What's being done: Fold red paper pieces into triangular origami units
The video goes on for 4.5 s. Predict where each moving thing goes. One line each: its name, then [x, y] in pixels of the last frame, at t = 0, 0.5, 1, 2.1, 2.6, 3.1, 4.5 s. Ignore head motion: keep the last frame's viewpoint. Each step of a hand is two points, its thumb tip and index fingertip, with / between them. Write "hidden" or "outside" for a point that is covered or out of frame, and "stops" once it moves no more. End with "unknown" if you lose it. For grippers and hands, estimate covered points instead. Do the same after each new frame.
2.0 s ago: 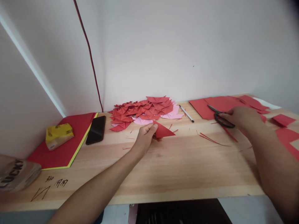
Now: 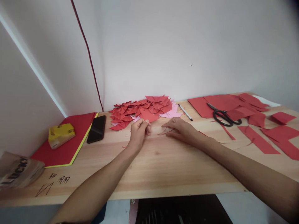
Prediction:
folded red paper triangle: [148, 116] [155, 120] [170, 130] [166, 142] [165, 139] [164, 138] [172, 134]
thin red paper sliver: [165, 132] [184, 113] hidden hidden hidden hidden hidden
left hand: [149, 120]/[150, 127] [155, 123]/[154, 130] [169, 139]/[164, 145] [165, 134]/[163, 139] [164, 132]/[163, 137] [161, 130]/[161, 135] [166, 133]/[160, 141]
right hand: [168, 132]/[164, 128] [188, 113]/[191, 118] [167, 136]/[171, 135] [166, 132]/[174, 137] [166, 132]/[177, 138] [166, 133]/[178, 140] [170, 124]/[176, 131]

